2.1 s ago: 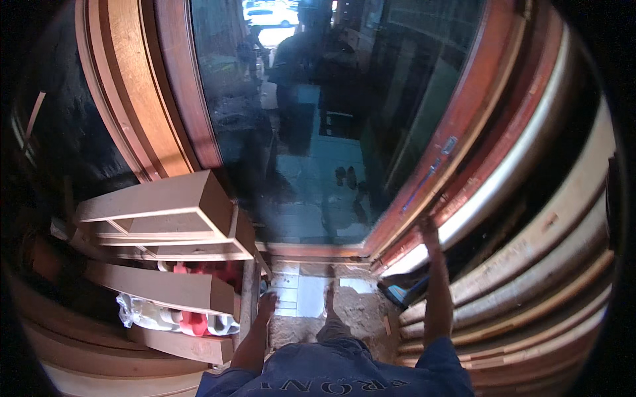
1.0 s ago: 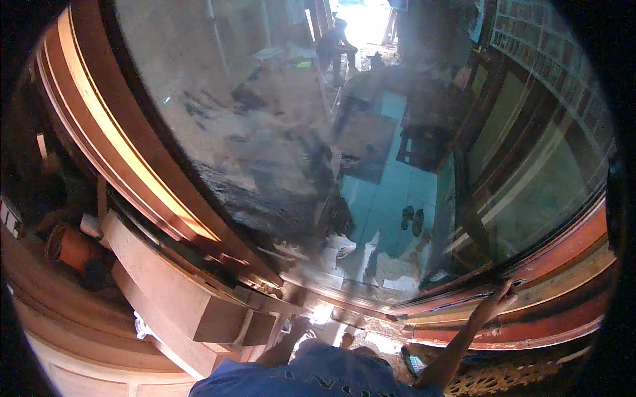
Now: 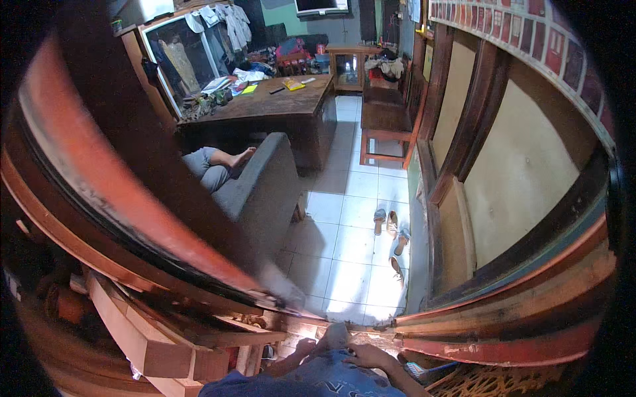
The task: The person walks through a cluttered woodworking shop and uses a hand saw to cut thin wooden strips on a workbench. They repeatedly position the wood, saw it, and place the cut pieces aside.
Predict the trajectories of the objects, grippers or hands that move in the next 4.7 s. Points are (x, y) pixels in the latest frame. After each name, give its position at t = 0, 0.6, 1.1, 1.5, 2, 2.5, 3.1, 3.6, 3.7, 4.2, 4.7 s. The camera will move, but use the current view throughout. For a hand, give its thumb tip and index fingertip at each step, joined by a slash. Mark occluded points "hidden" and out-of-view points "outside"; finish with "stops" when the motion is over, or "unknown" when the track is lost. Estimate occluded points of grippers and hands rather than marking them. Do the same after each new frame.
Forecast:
wood-framed glass door: (134, 189) (134, 189) (134, 189) (134, 189) (134, 189) (134, 189) (134, 189) (134, 189) (134, 189) (134, 189) (115, 213)
left hand: (318, 343)/(315, 344) (310, 301)/(309, 302) (301, 205)/(300, 208) (326, 163)/(324, 165) (263, 101)/(263, 103) (232, 94)/(231, 95) (237, 85)/(235, 83) (343, 160)/(340, 163) (371, 183)/(371, 187) (392, 170)/(390, 173) (404, 242)/(402, 245)
right hand: (342, 362)/(345, 349) (355, 276)/(359, 276) (386, 217)/(386, 220) (363, 162)/(364, 165) (288, 112)/(290, 112) (273, 115)/(276, 108) (272, 114)/(276, 108) (283, 113)/(278, 109) (286, 115)/(281, 111) (329, 174)/(326, 184) (179, 247)/(177, 259)

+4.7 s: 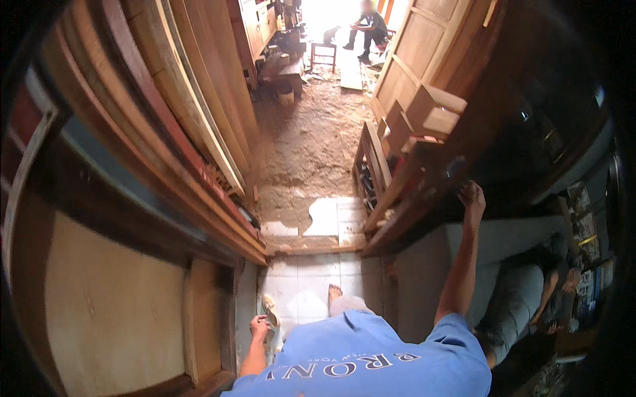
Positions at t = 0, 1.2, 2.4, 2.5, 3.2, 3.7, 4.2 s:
wood-framed glass door: (517, 129) (456, 259) hidden hidden hidden hidden hidden
left hand: (264, 320)/(266, 316) (286, 117)/(290, 118) (298, 78)/(301, 79) (305, 74)/(307, 75) (311, 68)/(310, 70) (345, 34)/(345, 36) (353, 27)/(352, 29)
right hand: (474, 183)/(470, 180) (365, 224)/(368, 233) (352, 117)/(353, 122) (354, 110)/(356, 114) (361, 66)/(361, 68) (364, 55)/(365, 58) (356, 30)/(355, 32)

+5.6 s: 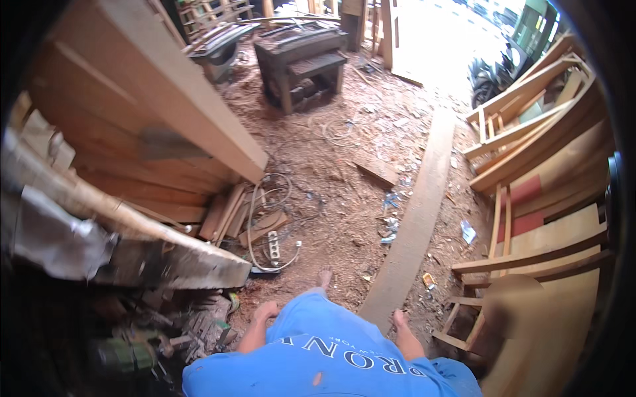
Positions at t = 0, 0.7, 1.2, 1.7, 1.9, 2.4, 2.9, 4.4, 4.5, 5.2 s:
long thin wooden strip: hidden hidden hidden hidden hidden hidden hidden (223, 26) (223, 26) (209, 29)
left hand: (280, 311)/(275, 304) (334, 163)/(334, 164) (346, 138)/(345, 142) (381, 30)/(381, 31) (375, 3)/(374, 1) outside (313, 7)/(309, 10) (264, 30)/(269, 32) (267, 30)/(274, 32) (260, 28)/(260, 30)
right hand: (396, 306)/(392, 309) (410, 223)/(413, 223) (427, 118)/(425, 122) (408, 95)/(409, 100) (397, 74)/(398, 78) (365, 29)/(365, 31) (337, 29)/(338, 31) (244, 23)/(244, 26) (239, 22)/(238, 25) (230, 28)/(232, 30)

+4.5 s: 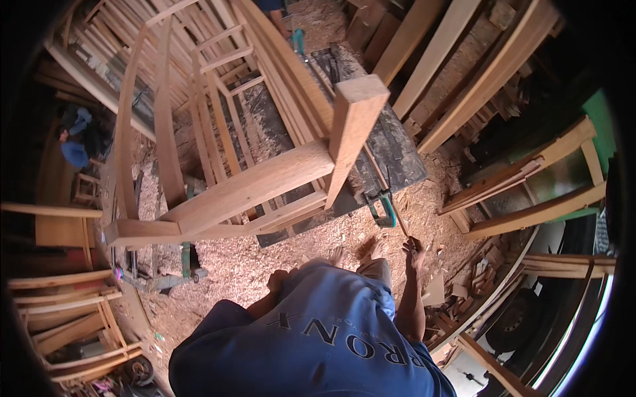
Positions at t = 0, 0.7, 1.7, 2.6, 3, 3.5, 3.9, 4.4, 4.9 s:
long thin wooden strip: (373, 164) (360, 117) (417, 162) (386, 120) (378, 64) (333, 82) (294, 111) (300, 108) (300, 100)
left hand: (295, 269)/(285, 279) (322, 265)/(320, 261) (399, 145)/(373, 145) (391, 119)/(384, 120) (264, 256)/(248, 245) (131, 237)/(117, 228) (131, 231)/(126, 218) (138, 228)/(128, 218) (227, 229)/(219, 226)
right hand: (413, 240)/(410, 235) (402, 205)/(400, 209) (509, 225)/(504, 234) (438, 172)/(437, 163) (472, 124)/(466, 114) (439, 91)/(428, 79) (428, 92)/(415, 78) stops

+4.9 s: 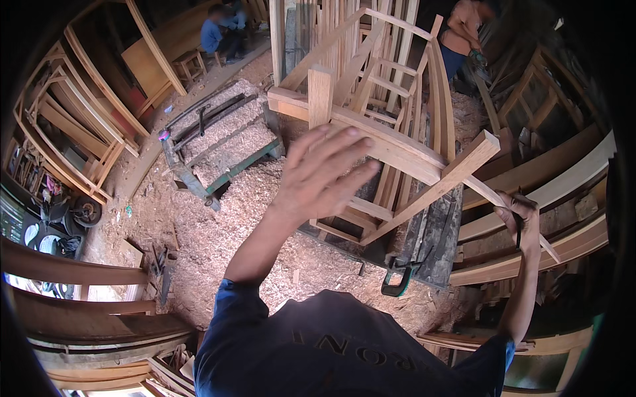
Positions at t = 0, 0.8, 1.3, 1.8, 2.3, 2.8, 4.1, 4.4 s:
long thin wooden strip: (422, 151) (476, 183) (451, 171) (435, 163) (458, 176) (458, 177) (466, 162) (500, 236)
black marking pen: (519, 231) (517, 267) (489, 237) (491, 234) (465, 230) (462, 234) (499, 234) hidden
left hand: (345, 159)/(359, 146) (358, 144)/(383, 123) (370, 151)/(389, 131) (380, 148)/(398, 132) (392, 168)/(388, 123) (392, 169)/(381, 125) (389, 167)/(395, 131) (341, 187)/(346, 177)
right hand: (498, 209)/(499, 191) (520, 243)/(516, 210) (490, 199)/(480, 211) (500, 200)/(485, 202) (465, 195)/(458, 210) (461, 192)/(457, 213) (495, 201)/(503, 183) (504, 266)/(508, 258)

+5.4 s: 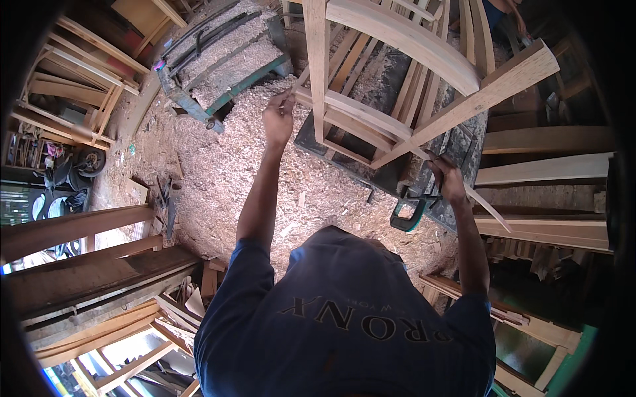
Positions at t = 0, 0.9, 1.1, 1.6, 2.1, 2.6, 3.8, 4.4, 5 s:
long thin wooden strip: (412, 147) (414, 155) (412, 153) (426, 154) (516, 213) (562, 209) (478, 147) (482, 114) (469, 97)
dark metal hand saw: (473, 101) (473, 101) (473, 101) (473, 101) (473, 101) (473, 101) (473, 101) (484, 104) (517, 101)
left hand: (292, 96)/(289, 90) (282, 87)/(281, 87) (281, 87)/(278, 88) (284, 93)/(277, 84) (330, 215)/(333, 209) (522, 225)/(525, 210) (472, 183)/(469, 174) (484, 127)/(482, 121) (469, 101)/(466, 98)
right hand: (431, 166)/(429, 152) (418, 165)/(414, 152) (418, 166)/(414, 152) (428, 162)/(429, 150) (506, 221)/(502, 219) (555, 215)/(552, 206) (477, 129)/(471, 119) (486, 116)/(480, 106) (513, 130)/(511, 129)

